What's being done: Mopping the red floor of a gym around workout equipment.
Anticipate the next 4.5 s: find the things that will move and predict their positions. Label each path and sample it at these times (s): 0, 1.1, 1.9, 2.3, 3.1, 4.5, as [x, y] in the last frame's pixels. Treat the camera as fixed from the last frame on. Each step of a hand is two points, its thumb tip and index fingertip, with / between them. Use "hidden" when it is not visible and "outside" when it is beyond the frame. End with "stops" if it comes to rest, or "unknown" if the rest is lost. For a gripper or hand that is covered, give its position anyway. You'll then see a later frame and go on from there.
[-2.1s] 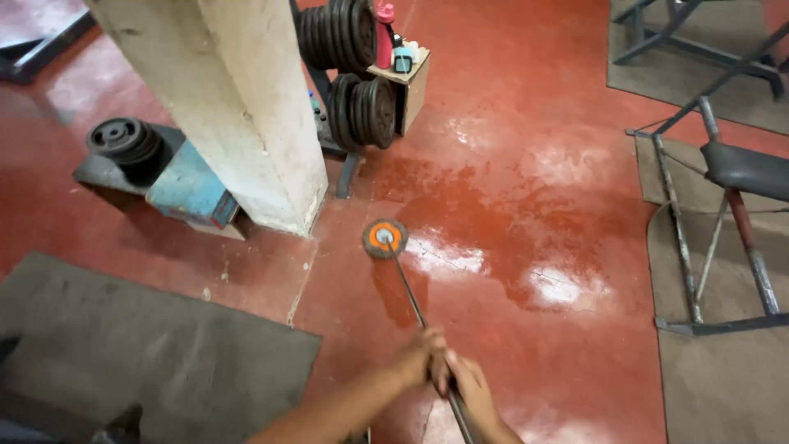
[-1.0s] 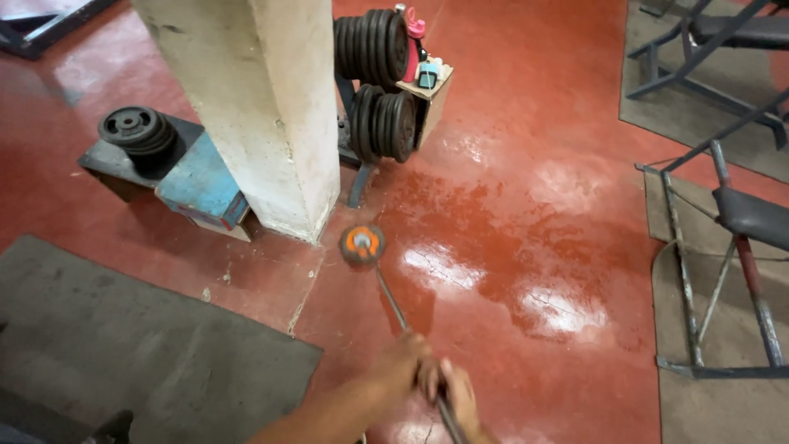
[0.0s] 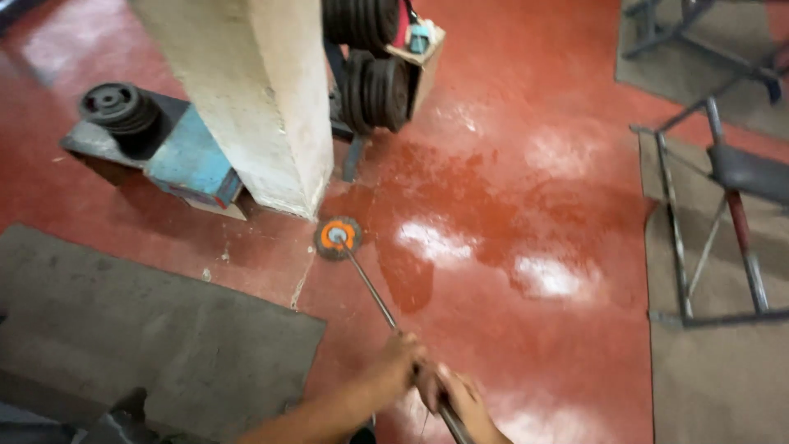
spin mop with orange head and metal handle: [375, 295] [532, 302] [588, 352] [601, 362] [595, 342] [635, 331]
left hand: [421, 370]/[422, 362] [536, 367]/[537, 365] [573, 417]/[578, 410] outside [569, 423]/[569, 414] [607, 401]/[606, 396]
right hand: [444, 368]/[436, 405] [569, 376]/[549, 399] [613, 425]/[583, 441] outside [607, 432]/outside [622, 423]/[590, 419]

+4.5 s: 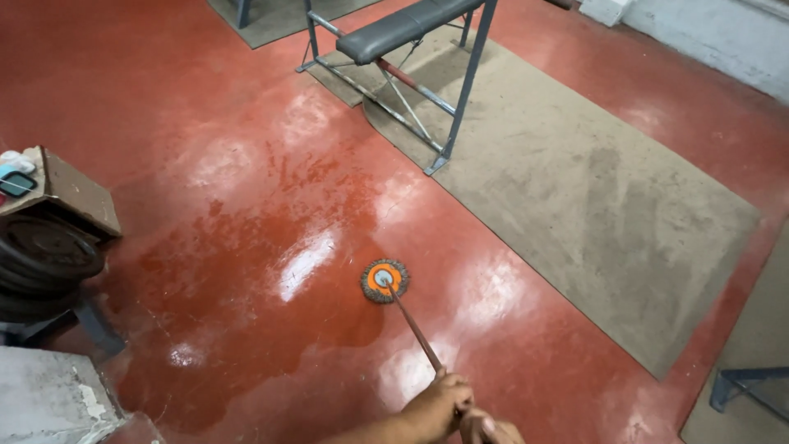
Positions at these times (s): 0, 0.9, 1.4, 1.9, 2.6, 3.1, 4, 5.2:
spin mop with orange head and metal handle: [418, 334] [385, 262] [462, 257] [453, 229] [442, 187] [434, 197] [454, 210] [438, 209]
left hand: [467, 414]/[462, 410] [426, 331]/[432, 316] [503, 335]/[514, 314] [481, 278]/[489, 281] [473, 248]/[481, 233] [465, 262]/[470, 256] [479, 262]/[481, 256] [471, 269]/[473, 254]
right hand: [487, 416]/[476, 437] [423, 304]/[413, 332] [524, 303]/[506, 327] [498, 257]/[484, 281] [483, 212]/[477, 235] [472, 226]/[466, 248] [489, 238]/[486, 266] [479, 227]/[472, 254]

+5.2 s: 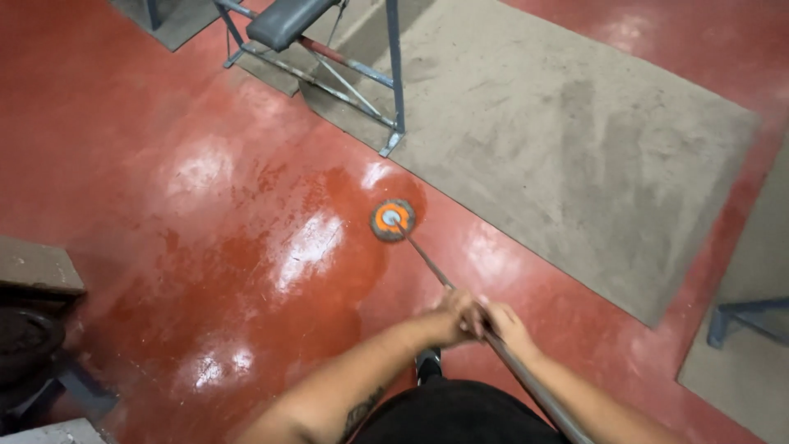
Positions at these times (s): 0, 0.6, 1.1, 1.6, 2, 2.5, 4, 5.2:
spin mop with orange head and metal handle: [434, 268] [420, 286] [409, 289] [444, 310] [488, 321] [563, 350] [536, 373] [468, 366]
left hand: [481, 341]/[482, 314] [452, 339]/[453, 325] [453, 342]/[457, 328] [487, 344]/[488, 339] [529, 353]/[523, 336] [620, 369]/[613, 366] [589, 409]/[584, 389] [506, 374]/[503, 368]
right hand: [485, 298]/[480, 332] [453, 314]/[455, 345] [452, 320]/[452, 364] [486, 338]/[491, 373] [537, 348]/[553, 381] [655, 377]/[683, 413] [645, 408]/[662, 431] [545, 382]/[567, 410]

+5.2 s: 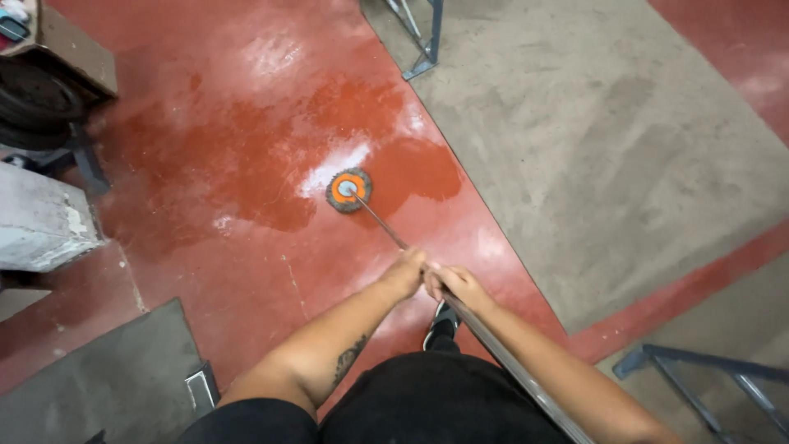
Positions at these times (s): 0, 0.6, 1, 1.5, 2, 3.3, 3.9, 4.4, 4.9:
spin mop with orange head and metal handle: [392, 234] [424, 232] [419, 252] [457, 218] [483, 222] [556, 261] [536, 237] [539, 243] [598, 301]
left hand: [424, 270]/[425, 265] [444, 282]/[443, 279] [449, 324]/[454, 313] [485, 269]/[487, 268] [513, 273]/[515, 268] [588, 325]/[593, 315] [558, 291]/[558, 277] [567, 285]/[564, 291] [632, 386]/[636, 376]
right hand: [434, 265]/[439, 296] [455, 273]/[445, 301] [468, 317]/[448, 355] [500, 260]/[485, 294] [526, 262]/[516, 298] [619, 316]/[610, 351] [581, 282]/[574, 307] [597, 297]/[582, 324] [699, 395]/[689, 433]

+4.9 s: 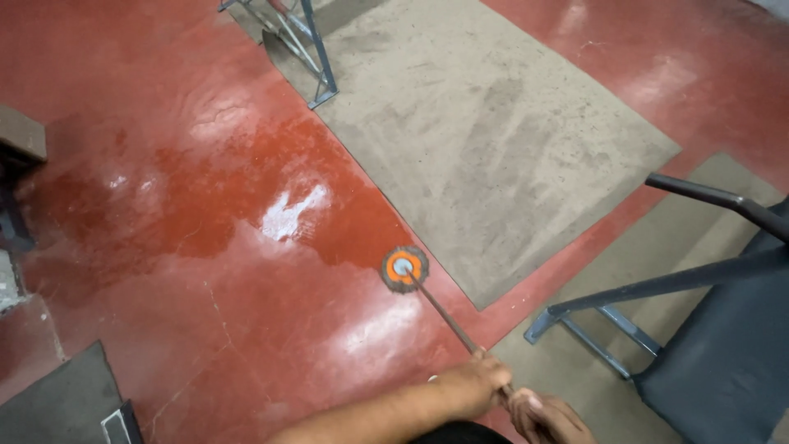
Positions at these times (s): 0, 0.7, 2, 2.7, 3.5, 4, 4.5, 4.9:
spin mop with orange head and metal handle: [451, 322] [435, 340] [406, 307] [460, 347] [470, 368] [481, 397] [441, 411] [436, 394]
left hand: [496, 396]/[500, 385] [476, 411]/[481, 404] [438, 359]/[444, 344] [503, 395]/[505, 390] [514, 414]/[517, 405] outside/[537, 438] outside [480, 437]/[483, 420]
right hand: [529, 392]/[532, 431] [499, 408]/outside [456, 356]/[450, 390] [538, 418]/outside [536, 428]/outside outside outside [508, 440]/outside

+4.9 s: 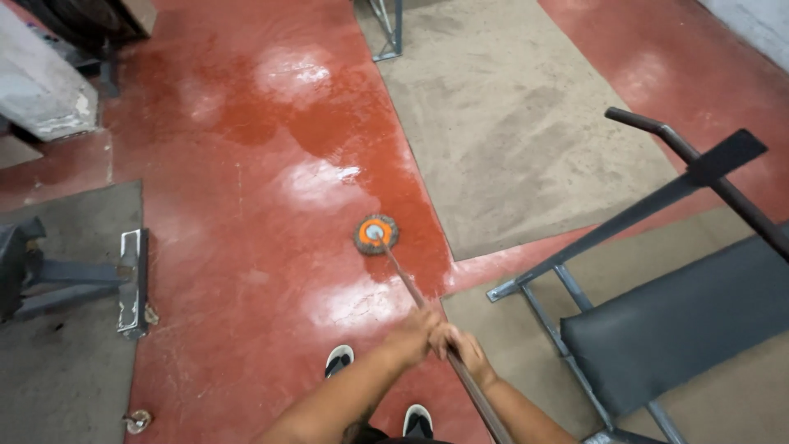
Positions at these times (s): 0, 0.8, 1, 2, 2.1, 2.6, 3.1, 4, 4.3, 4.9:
spin mop with orange head and metal handle: [409, 285] [375, 292] [372, 297] [347, 296] [348, 297] [339, 283] [325, 332] [287, 308] [279, 287] [226, 231]
left hand: [434, 341]/[441, 329] [403, 342]/[404, 329] [409, 346]/[406, 347] [376, 352]/[380, 345] [375, 350]/[379, 344] [366, 340]/[366, 325] [342, 391]/[353, 374] [314, 363]/[328, 334] [313, 349]/[323, 327] [258, 275]/[264, 254]
right hand: [454, 327]/[446, 356] [417, 331]/[410, 356] [414, 341]/[411, 367] [395, 355]/[392, 376] [392, 355]/[391, 377] [355, 323]/[358, 349] [358, 378]/[352, 412] [329, 338]/[326, 372] [316, 323]/[316, 354] [255, 254]/[264, 281]

